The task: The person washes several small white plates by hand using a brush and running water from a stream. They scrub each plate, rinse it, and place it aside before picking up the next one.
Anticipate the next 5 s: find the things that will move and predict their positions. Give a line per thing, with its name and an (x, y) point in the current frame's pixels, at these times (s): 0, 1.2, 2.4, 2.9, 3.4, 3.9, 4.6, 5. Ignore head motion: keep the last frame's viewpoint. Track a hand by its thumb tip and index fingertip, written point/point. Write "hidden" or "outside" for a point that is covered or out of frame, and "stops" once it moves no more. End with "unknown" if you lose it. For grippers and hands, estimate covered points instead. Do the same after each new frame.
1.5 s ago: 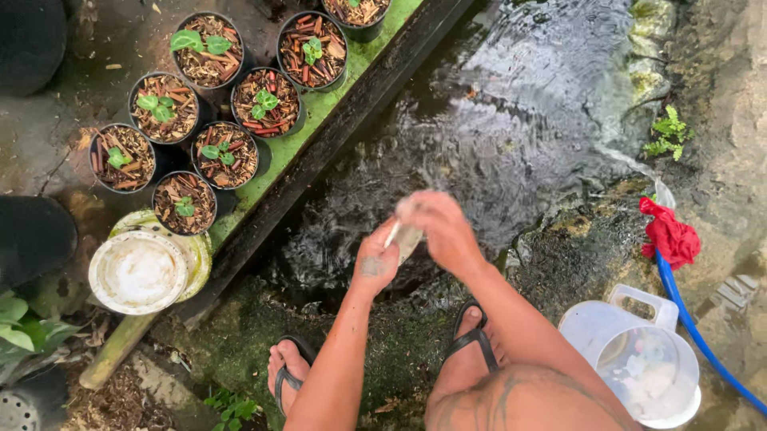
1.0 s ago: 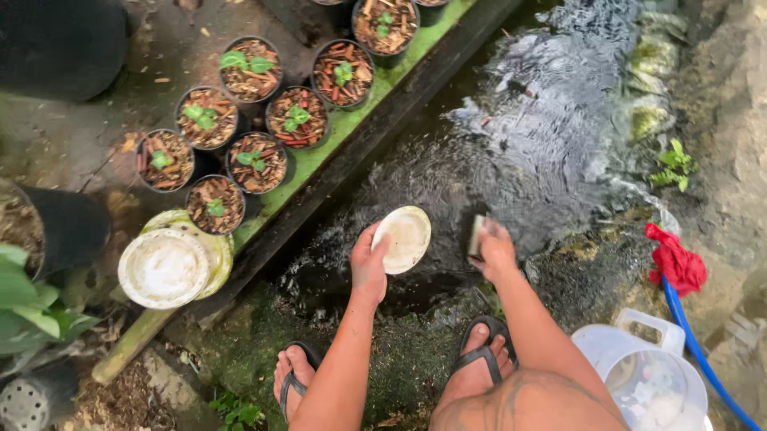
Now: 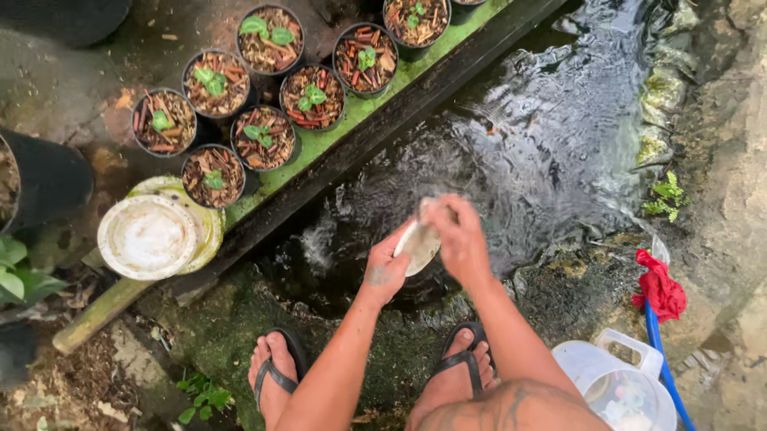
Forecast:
small scrub brush: (429, 213) (451, 212) (458, 223) (480, 231) (397, 236) (433, 226) (448, 209) (431, 214)
left hand: (409, 254)/(417, 222) (406, 255)/(402, 221) (407, 246)/(396, 214) (405, 257)/(396, 221) (407, 259)/(408, 226) (411, 261)/(420, 228) (411, 258)/(414, 221) (413, 258)/(416, 221)
right hand: (436, 235)/(418, 223) (459, 232)/(457, 207) (463, 226)/(467, 207) (474, 232)/(480, 217) (417, 246)/(403, 235) (442, 243)/(428, 230) (448, 233)/(443, 214) (446, 231)/(438, 213)

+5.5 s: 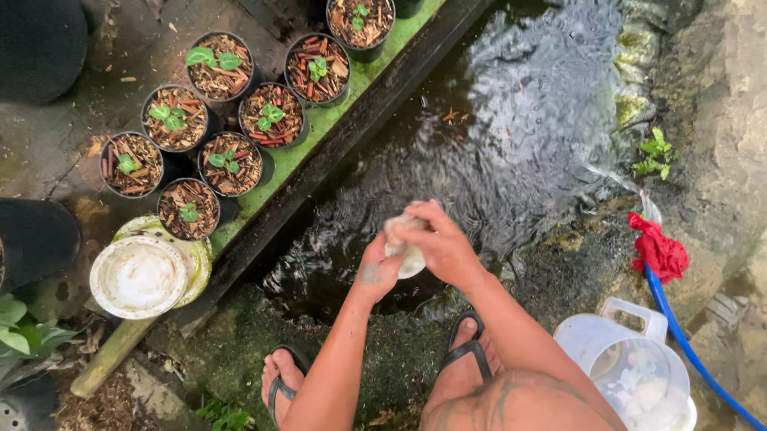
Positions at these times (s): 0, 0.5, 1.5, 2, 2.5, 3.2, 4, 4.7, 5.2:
small white plate: (406, 250) (398, 229) (449, 208) (446, 206) (451, 212) (431, 218) (401, 234) (393, 236) (392, 243)
small white plate: (139, 277) (139, 277) (147, 259) (133, 279) (364, 234) (330, 241) hidden hidden hidden
small scrub brush: (404, 226) (417, 220) (493, 206) (489, 204) (494, 218) (473, 205) (455, 217) (492, 214) (394, 220)
left hand: (397, 254)/(400, 223) (394, 246)/(385, 211) (134, 286)/(110, 300) (119, 306)/(106, 310) (354, 234)/(350, 231) (338, 253)/(324, 235) (374, 235)/(378, 219) (382, 242)/(378, 219) (390, 250)/(390, 219)
right hand: (424, 234)/(409, 226) (424, 247)/(415, 226) (465, 216)/(480, 200) (464, 214)/(478, 199) (466, 219)/(475, 209) (449, 216)/(465, 198) (428, 227)/(438, 211) (480, 205)/(483, 202) (399, 233)/(387, 222)

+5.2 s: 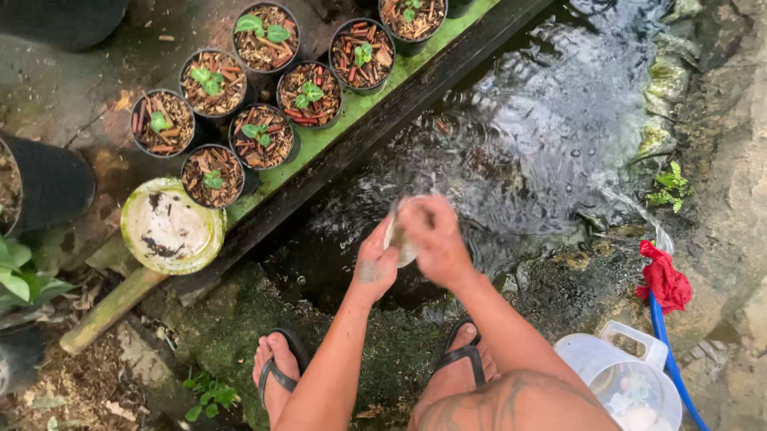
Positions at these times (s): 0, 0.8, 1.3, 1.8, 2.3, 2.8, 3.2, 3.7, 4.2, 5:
small white plate: (400, 237) (388, 234) (393, 229) (412, 235) (409, 244) (425, 253) (423, 254) (409, 218) (403, 233) (412, 235)
small scrub brush: (409, 213) (472, 236) (429, 238) (429, 212) (439, 226) (419, 224) (432, 221) (456, 228) (458, 215) (429, 210)
left hand: (398, 243)/(402, 213) (377, 241)/(366, 209) (387, 253)/(379, 205) (399, 252)/(405, 204) (394, 254)/(406, 211) (403, 261)/(418, 217) (404, 263)/(420, 222) (402, 247)/(391, 197) (389, 241)/(378, 206) (407, 251)/(402, 208)
right hand: (412, 228)/(402, 215) (471, 229)/(477, 213) (436, 245)/(427, 229) (442, 237)/(425, 223) (454, 236)/(426, 226) (441, 239)/(424, 227) (439, 237)/(420, 229) (455, 228)/(459, 204) (452, 231)/(464, 206) (441, 232)/(432, 210)

